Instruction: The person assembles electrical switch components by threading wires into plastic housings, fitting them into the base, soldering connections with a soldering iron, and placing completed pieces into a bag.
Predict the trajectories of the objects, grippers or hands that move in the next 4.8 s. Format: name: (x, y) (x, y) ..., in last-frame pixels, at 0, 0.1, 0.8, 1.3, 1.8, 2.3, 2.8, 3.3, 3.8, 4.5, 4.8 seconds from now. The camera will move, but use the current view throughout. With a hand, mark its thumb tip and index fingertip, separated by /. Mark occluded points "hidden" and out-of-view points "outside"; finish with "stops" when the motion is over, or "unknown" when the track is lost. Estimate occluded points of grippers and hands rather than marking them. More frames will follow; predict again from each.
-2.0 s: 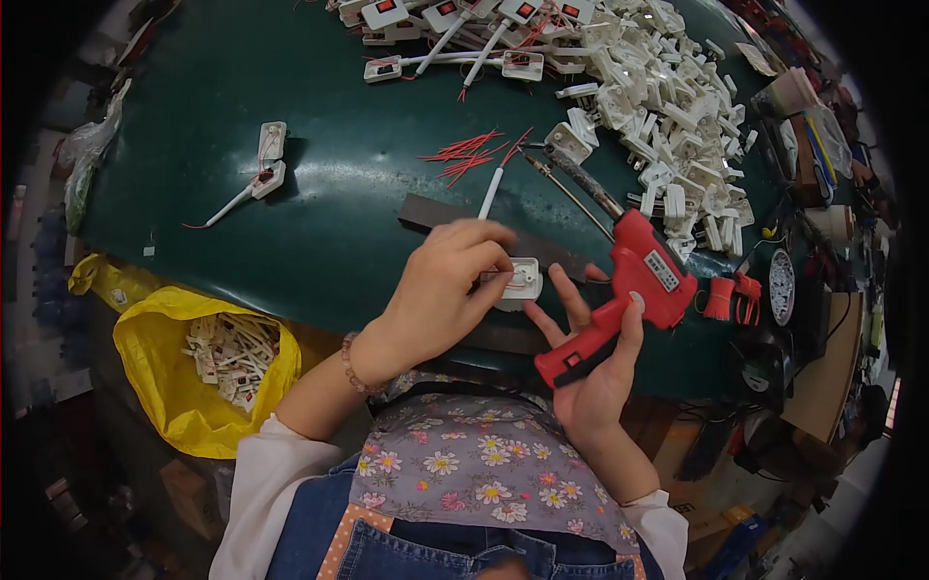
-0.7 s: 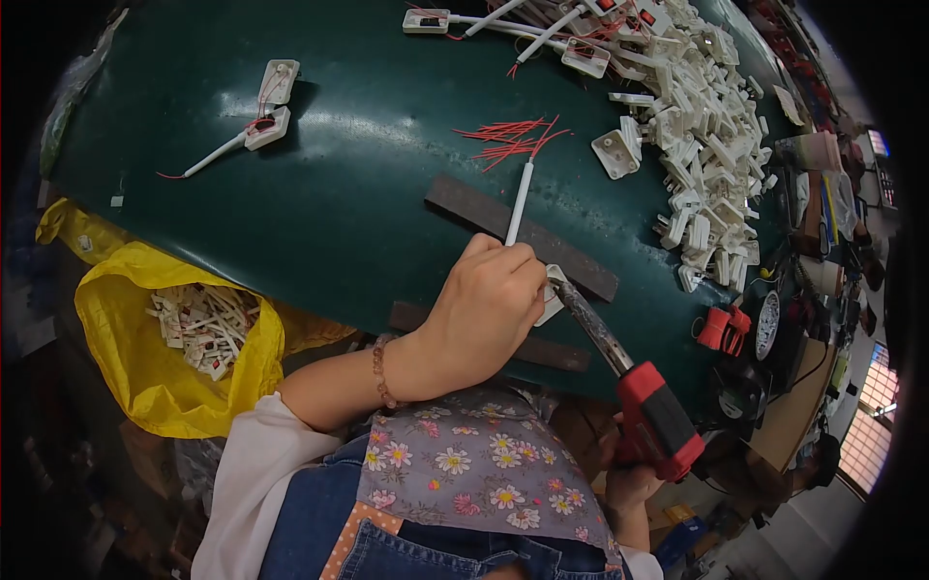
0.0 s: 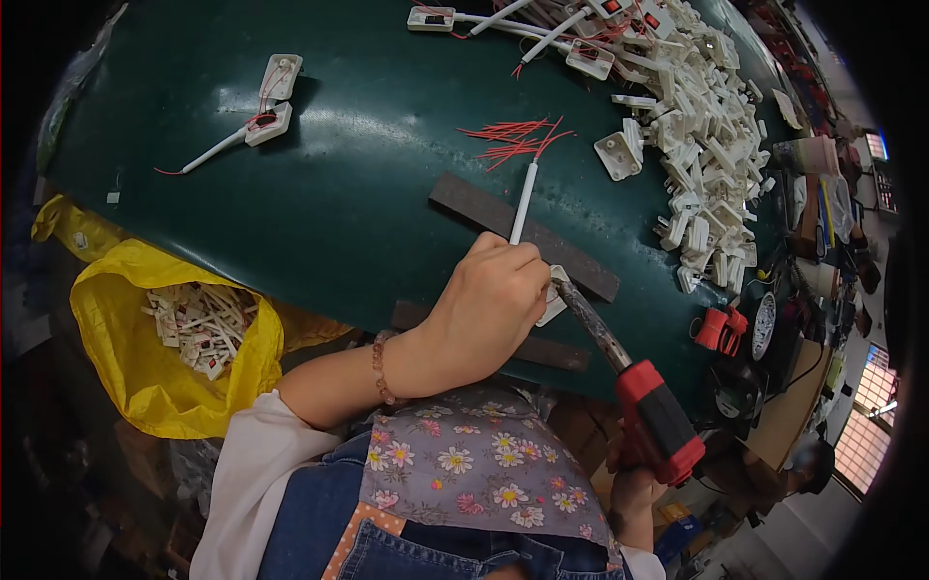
red soldering gun: (650, 413) (649, 413) (685, 409) (702, 401) (718, 389) (723, 395) (719, 392) (713, 395) (717, 391) (717, 378) (707, 369)
white wired switch assembly with tube and base: (525, 283) (526, 283) (536, 282) (533, 269) (296, 100) (294, 134) stops
white plastic plug base: (618, 155) (618, 155) (618, 155) (618, 155) (618, 155) (636, 140) (580, 269) (553, 287) stops
white switch housing with tube and red wires: (589, 59) (589, 59) (589, 59) (589, 59) (589, 59) (589, 59) (589, 59) (589, 59) (588, 57) (546, 68) (402, 19)
left hand: (539, 295)/(541, 288) (540, 295)/(541, 289) (536, 291)/(540, 287) (534, 313)/(564, 269) (340, 113)/(309, 67) (639, 167)/(605, 138) (562, 280)/(579, 265) (529, 320)/(554, 304) (563, 55)/(564, 43) (542, 52)/(546, 44) (391, 16)/(416, 13)
right hand: (637, 491)/(636, 406) (635, 492)/(638, 410) (685, 477)/(669, 398) (700, 459)/(672, 393) (711, 441)/(688, 384) (709, 441)/(695, 390) (717, 435)/(695, 383) (707, 438)/(682, 382) (710, 435)/(695, 383) (713, 415)/(691, 369) (690, 395)/(668, 410)

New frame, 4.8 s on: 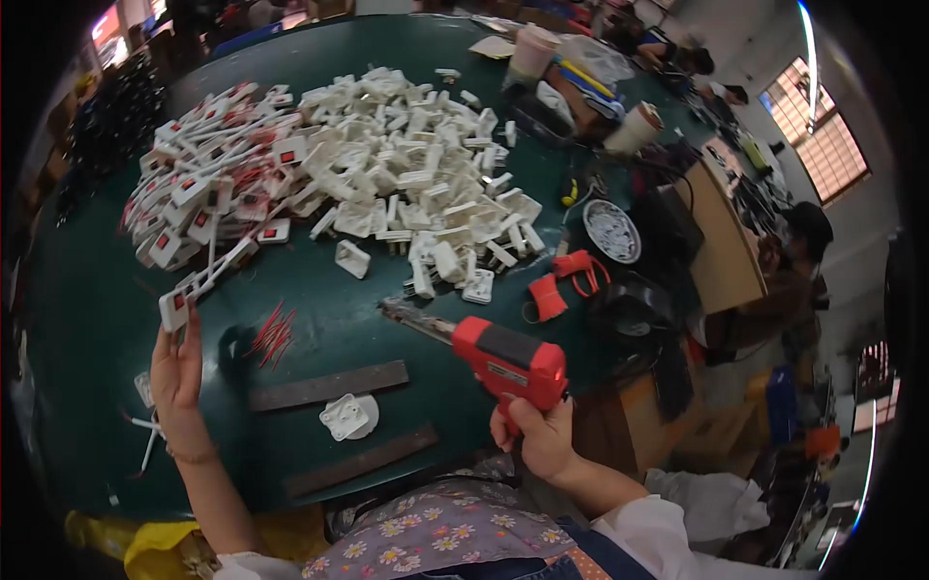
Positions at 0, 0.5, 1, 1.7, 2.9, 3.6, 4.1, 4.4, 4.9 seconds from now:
red soldering gun: (505, 362) (509, 369) (511, 361) (483, 316) (374, 339) (302, 341) (344, 327) (514, 367) (524, 460)
white switch housing with tube and red wires: (174, 309) (179, 354) (191, 377) (212, 415) (349, 440) (353, 445) (357, 439) stops
left hand: (164, 319)/(175, 302) (167, 364)/(179, 341) (174, 386)/(181, 368) (189, 421)/(198, 401) (356, 455)/(347, 451) (338, 459)/(332, 452) (361, 461)/(356, 452) (354, 456)/(349, 449) (353, 456)/(345, 453)
right hand: (504, 398)/(500, 423) (506, 401)/(500, 422) (508, 400)/(497, 404) (466, 374)/(448, 333) (349, 426)/(346, 405) (319, 421)/(309, 387) (337, 399)/(335, 355) (478, 418)/(470, 368) (533, 492)/(501, 468)

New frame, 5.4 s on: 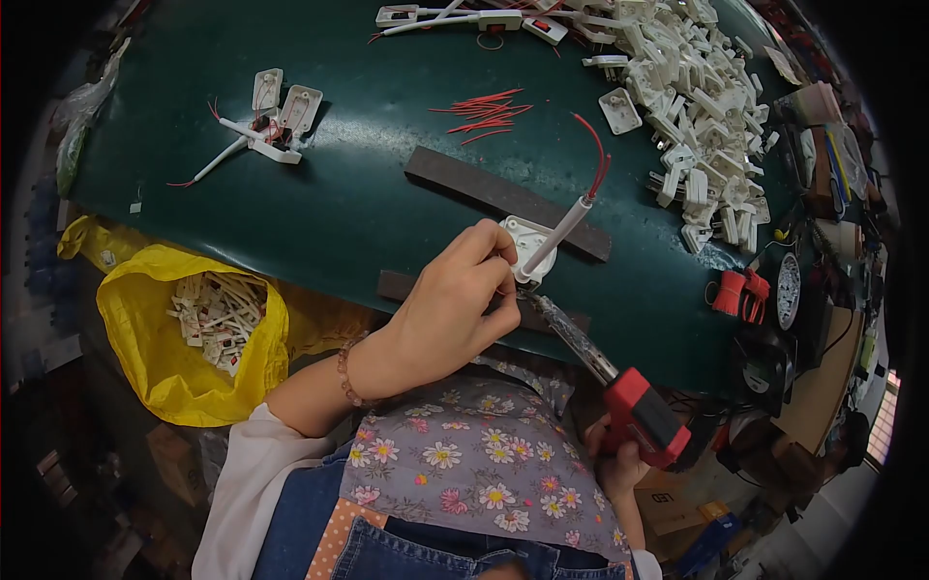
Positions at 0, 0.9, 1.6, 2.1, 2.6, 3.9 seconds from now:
red soldering gun: (640, 415) (646, 415) (688, 403) (718, 333) (684, 272) (688, 267)
left hand: (505, 298)/(501, 290) (506, 297)/(502, 290) (506, 297)/(502, 290) (512, 302)/(509, 295) (507, 305)/(508, 294) (328, 179)/(322, 150)
right hand: (630, 452)/(605, 412) (630, 454)/(616, 404) (669, 438)/(644, 383) (693, 357)/(679, 321) (654, 284)/(647, 254) (662, 283)/(641, 296)

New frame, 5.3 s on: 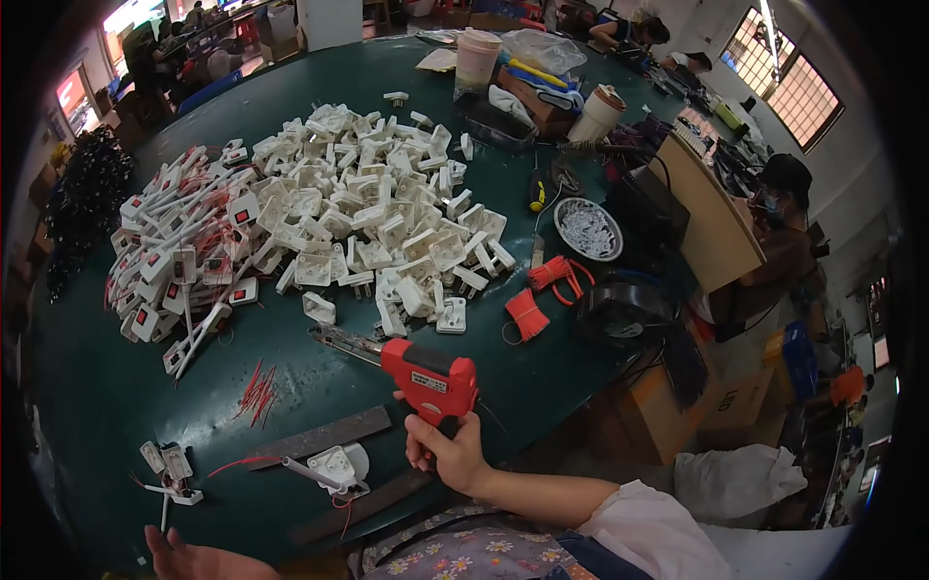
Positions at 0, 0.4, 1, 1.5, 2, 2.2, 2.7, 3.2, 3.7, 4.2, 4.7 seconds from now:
red soldering gun: (427, 380) (433, 376) (434, 375) (446, 376) stops
left hand: (177, 534)/(156, 518) (300, 550)/(294, 515) (331, 557)/(335, 531) (187, 453)/(172, 435) (243, 413)/(229, 379) (244, 411)/(235, 386) (246, 408)/(239, 400) (244, 399)/(234, 400) (216, 386)/(218, 384) (213, 389)/(216, 395) (201, 389)/(206, 385)

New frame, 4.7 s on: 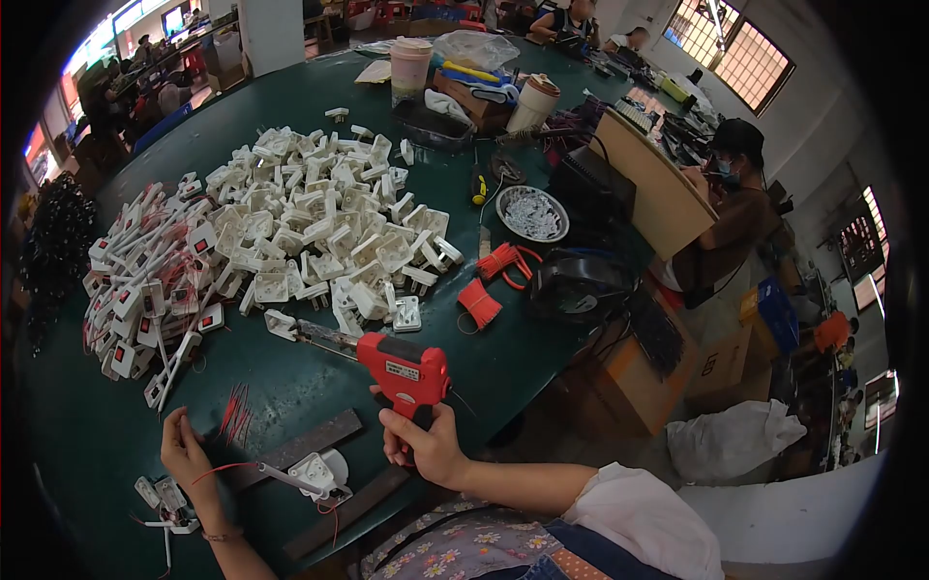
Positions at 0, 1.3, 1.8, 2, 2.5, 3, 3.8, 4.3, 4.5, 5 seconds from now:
red soldering gun: (401, 371) (401, 369) (403, 369) (404, 369) (409, 369) (398, 416) (398, 415) (392, 400) (402, 408) (405, 408)
left hand: (181, 416)/(186, 413) (117, 448)/(122, 441) (136, 451)/(141, 442) (131, 454)/(136, 441) (186, 528)/(186, 508) (373, 497)/(375, 509) (355, 507)/(359, 501) (313, 530)/(296, 497) (261, 543)/(235, 503) unknown
right hand: (385, 414)/(373, 391) (384, 413)/(373, 392) (386, 412)/(375, 389) (386, 411)/(374, 388) (390, 410)/(378, 389) (378, 477)/(374, 467) (378, 482)/(375, 461) (359, 472)/(357, 426) (360, 472)/(360, 425) (366, 478)/(369, 422)

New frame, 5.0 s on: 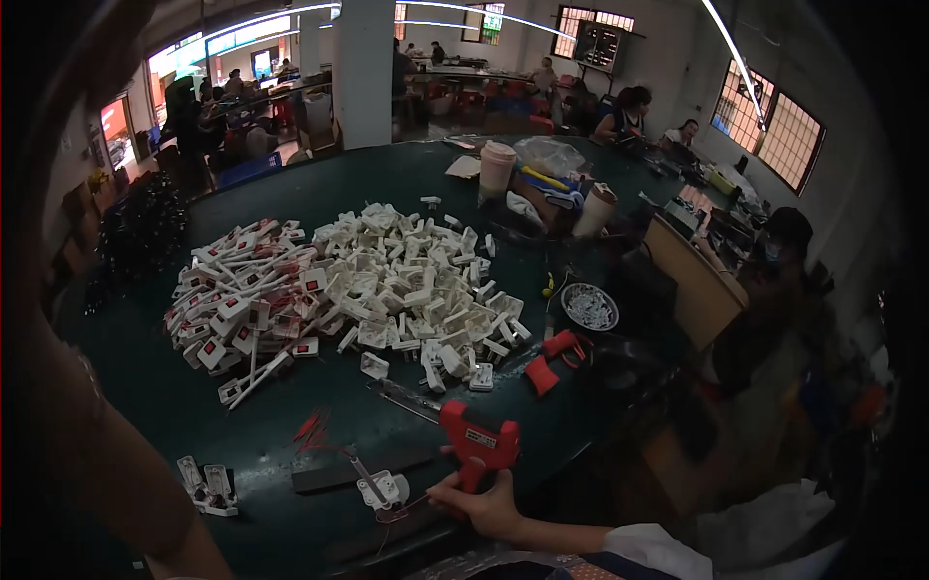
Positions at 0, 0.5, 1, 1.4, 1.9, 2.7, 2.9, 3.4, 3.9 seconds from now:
red soldering gun: (478, 439) (470, 450) (457, 460) (530, 448) (550, 515) (546, 521) (545, 521) (559, 516) (555, 498)
white switch housing with tube and red wires: (390, 512) (393, 508) (391, 511) (395, 510) (403, 508) (405, 505) (404, 505) (404, 506) (372, 520)
left hand: (164, 327)/(153, 258) (396, 492)/(390, 474) (417, 514)/(413, 508) (372, 527)/(365, 521) (392, 527)/(384, 523) (391, 524)/(385, 520) (392, 524)/(382, 522) (391, 524)/(385, 520) (360, 539)/(350, 535)
right hand: (433, 491)/(444, 449) (435, 496)/(438, 460) (429, 505)/(431, 506) (503, 485)/(497, 460) (567, 537)/(528, 538) (569, 544)/(534, 542) (575, 549)/(531, 541) (604, 554)/(549, 541) (567, 521)/(524, 502)

